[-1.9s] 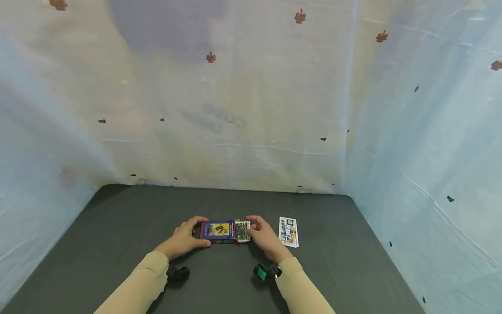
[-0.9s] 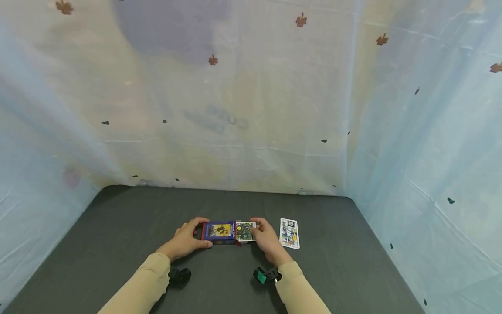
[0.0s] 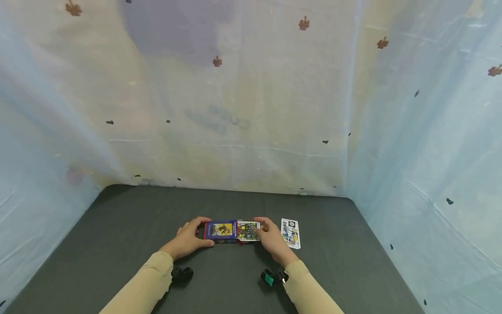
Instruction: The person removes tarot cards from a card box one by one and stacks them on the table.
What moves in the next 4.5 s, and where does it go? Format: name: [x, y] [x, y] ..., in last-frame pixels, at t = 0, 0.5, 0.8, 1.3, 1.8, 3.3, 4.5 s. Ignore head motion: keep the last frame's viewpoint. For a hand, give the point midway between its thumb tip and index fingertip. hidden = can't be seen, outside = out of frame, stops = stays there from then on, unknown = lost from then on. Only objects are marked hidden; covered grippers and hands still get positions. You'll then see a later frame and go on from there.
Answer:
yellow and dark green tarot card: [248, 231] [252, 232] [252, 236] [250, 242] [268, 229] [297, 226] [292, 231]
right hand: [252, 225] [257, 228] [255, 231] [249, 240] [270, 232] [299, 232] [298, 236]

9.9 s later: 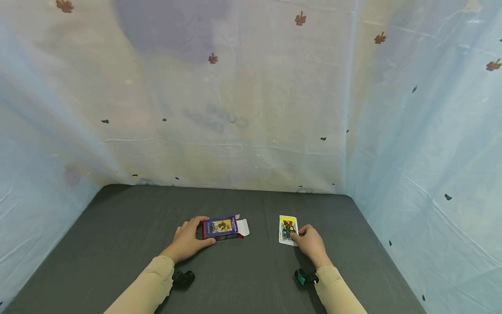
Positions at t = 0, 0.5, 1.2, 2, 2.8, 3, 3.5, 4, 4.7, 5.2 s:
right hand: [294, 237] [294, 236] [293, 236] [283, 235] [283, 229] [282, 228] [283, 229] [255, 221] [237, 228] [235, 231]

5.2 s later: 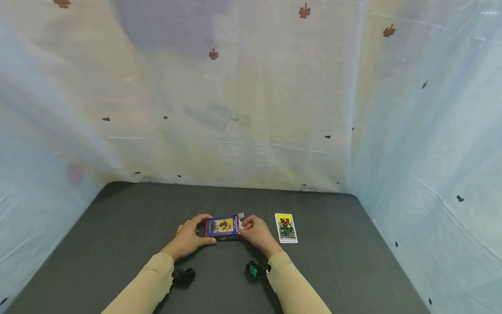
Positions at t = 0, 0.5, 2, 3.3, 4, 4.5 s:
yellow and red tarot card: hidden hidden [251, 227] [251, 237] [254, 236] [266, 231]
right hand: [237, 230] [236, 231] [256, 221] [254, 234] [258, 234] [270, 229]

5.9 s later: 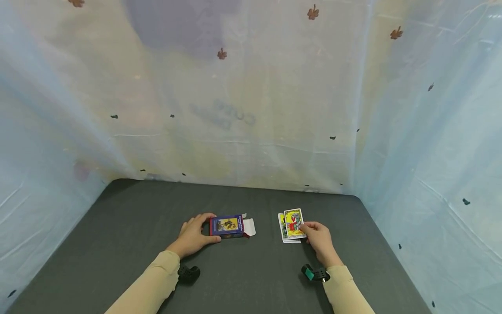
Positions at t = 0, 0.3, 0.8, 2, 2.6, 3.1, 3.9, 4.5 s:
right hand: [299, 226] [298, 227] [298, 228] [290, 232] [291, 232] [292, 232] [270, 224] [262, 225]

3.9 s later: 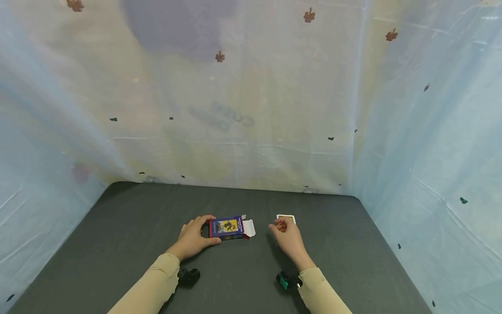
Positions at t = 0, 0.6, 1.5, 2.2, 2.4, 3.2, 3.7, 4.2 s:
right hand: [269, 225] [262, 226] [246, 228] [246, 229] [246, 229] [246, 228] [244, 234] [245, 232]

